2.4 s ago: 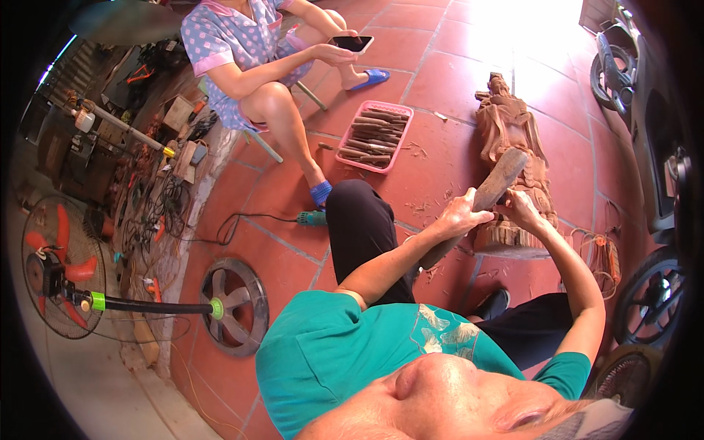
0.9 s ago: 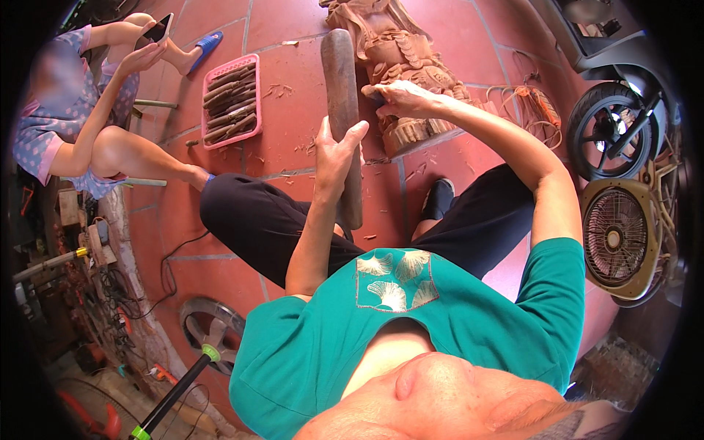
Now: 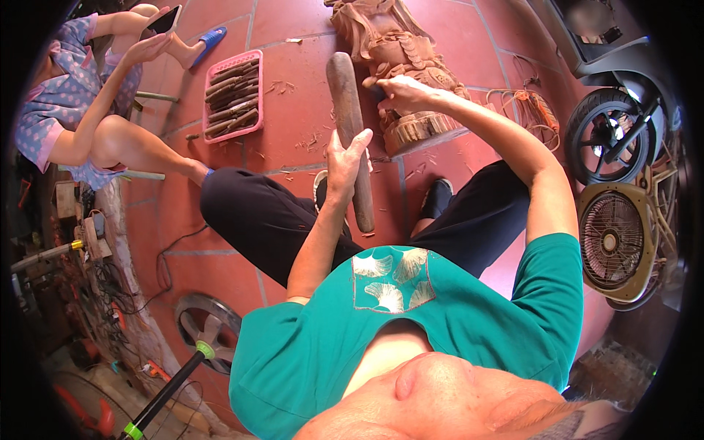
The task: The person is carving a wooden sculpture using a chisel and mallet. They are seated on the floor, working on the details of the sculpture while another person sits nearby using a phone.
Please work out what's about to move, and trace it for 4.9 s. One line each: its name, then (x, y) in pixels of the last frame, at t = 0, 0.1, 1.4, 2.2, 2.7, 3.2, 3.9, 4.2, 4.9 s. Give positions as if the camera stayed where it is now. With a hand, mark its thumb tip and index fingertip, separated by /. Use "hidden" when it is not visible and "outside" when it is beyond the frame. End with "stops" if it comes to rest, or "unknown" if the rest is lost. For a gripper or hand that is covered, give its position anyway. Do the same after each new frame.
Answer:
long wooden mallet: (351, 141) (349, 139) (349, 142) (366, 146) (377, 154) (379, 142) (359, 130) (372, 139) (364, 87)
dark-handled carving chisel: (378, 89) (389, 83) (374, 94) (459, 60) (500, 64) (500, 173) hidden hidden hidden
left hand: (370, 132)/(360, 132) (366, 129)/(358, 130) (363, 126)/(356, 132) (381, 129)/(373, 132) (395, 138)/(381, 140) (396, 130)/(383, 130) (375, 124)/(362, 122) (383, 130)/(373, 132) (380, 88)/(368, 88)
right hand: (381, 109)/(384, 98) (385, 103)/(389, 93) (380, 109)/(381, 96) (455, 75)/(450, 50) (497, 74)/(501, 60) (501, 174)/(498, 178) (438, 293)/(437, 296) (411, 242)/(411, 246) (387, 306)/(387, 313)

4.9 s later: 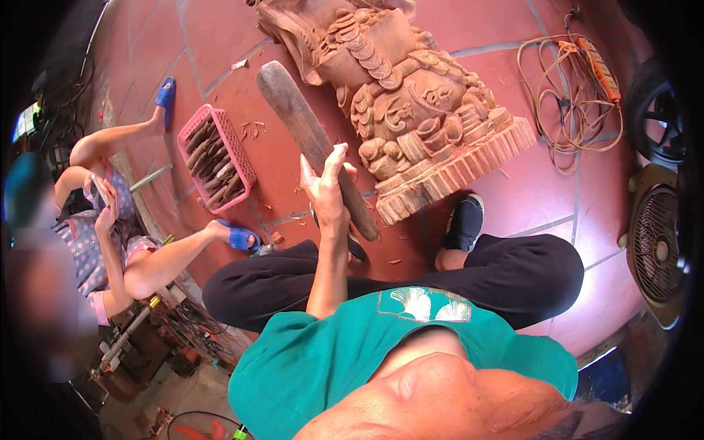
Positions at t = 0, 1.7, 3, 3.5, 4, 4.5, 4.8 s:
long wooden mallet: (319, 151) (224, 207) (308, 97) (327, 75) (329, 79) (325, 80) (336, 64)
dark-handled carving chisel: hidden (558, 57) (396, 5) (389, 13) (389, 19) (405, 10) (399, 14)
left hand: (340, 147)/(328, 143) (239, 196)/(232, 178) (344, 95)/(329, 54) (355, 71)/(328, 26) (356, 72)/(332, 35) (358, 74)/(336, 32) (370, 68)/(338, 21)
right hand: (420, 324)/(421, 328) (562, 61)/(547, 35) (376, 23)/outside (376, 34)/(378, 9) (376, 35)/(380, 15) (395, 25)/outside (387, 31)/(391, 11)

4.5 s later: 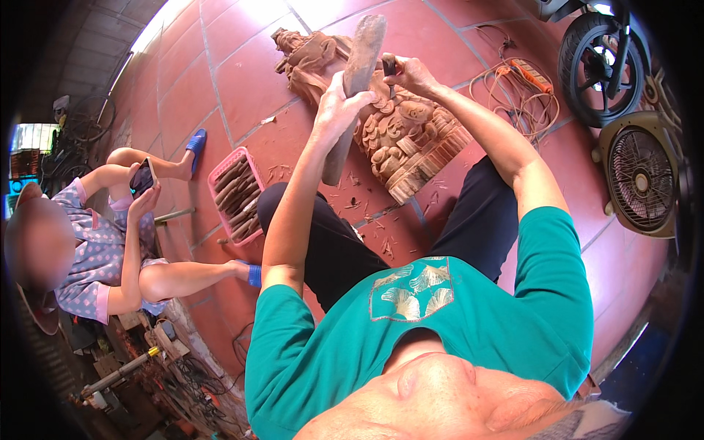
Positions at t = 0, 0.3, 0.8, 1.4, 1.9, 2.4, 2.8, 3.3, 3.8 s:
long wooden mallet: (351, 101) (357, 93) (357, 103) (351, 105) (362, 113) (359, 114) (368, 99) (361, 114) (365, 109)
dark-handled carving chisel: (389, 68) (386, 71) (388, 72) (395, 77) (400, 78) (408, 69) (402, 76) (411, 69) (409, 74)
left hand: (371, 93)/(355, 75) (376, 92)/(356, 70) (373, 95)/(356, 77) (373, 98)/(358, 80) (383, 112)/(361, 84) (383, 112)/(361, 84) (388, 100)/(367, 73) (381, 109)/(362, 87) (385, 105)/(369, 82)
right hand: (385, 79)/(381, 61) (380, 83)/(381, 70) (380, 83)/(380, 70) (391, 89)/(387, 68) (390, 90)/(389, 75) (398, 79)/(402, 67) (394, 87)/(395, 72) (399, 80)/(404, 66) (398, 84)/(398, 62)

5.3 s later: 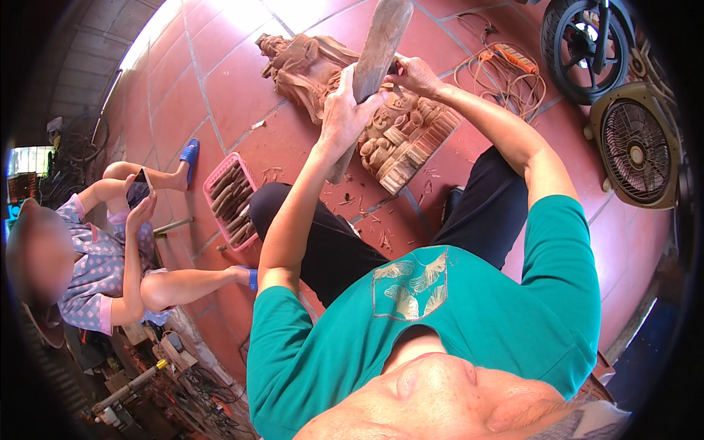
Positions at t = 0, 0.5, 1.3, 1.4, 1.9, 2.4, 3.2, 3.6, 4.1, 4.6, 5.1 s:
long wooden mallet: (363, 88) (359, 92) (374, 105) (376, 102) (376, 102) (373, 95) (379, 97) (372, 103) (388, 104) (383, 92) (377, 97)
dark-handled carving chisel: (394, 68) (393, 67) (417, 70) (416, 72) (417, 69) (419, 69) (418, 71) (424, 70) (428, 71) (432, 73) (435, 72)
left hand: (385, 94)/(362, 68) (384, 96)/(356, 73) (396, 107)/(372, 87) (396, 104)/(373, 82) (396, 104)/(373, 84) (394, 97)/(371, 73) (402, 103)/(378, 81) (395, 105)/(371, 86) (407, 111)/(384, 89) (406, 98)/(383, 77) (400, 102)/(375, 81)
right hand: (384, 78)/(385, 62) (385, 77)/(386, 62) (399, 78)/(406, 68) (399, 78)/(404, 68) (406, 76)/(411, 69) (408, 77)/(411, 68) (404, 80)/(408, 72) (413, 78)/(415, 71) (415, 80)/(415, 70) (422, 81)/(422, 73) (424, 80)/(425, 73)

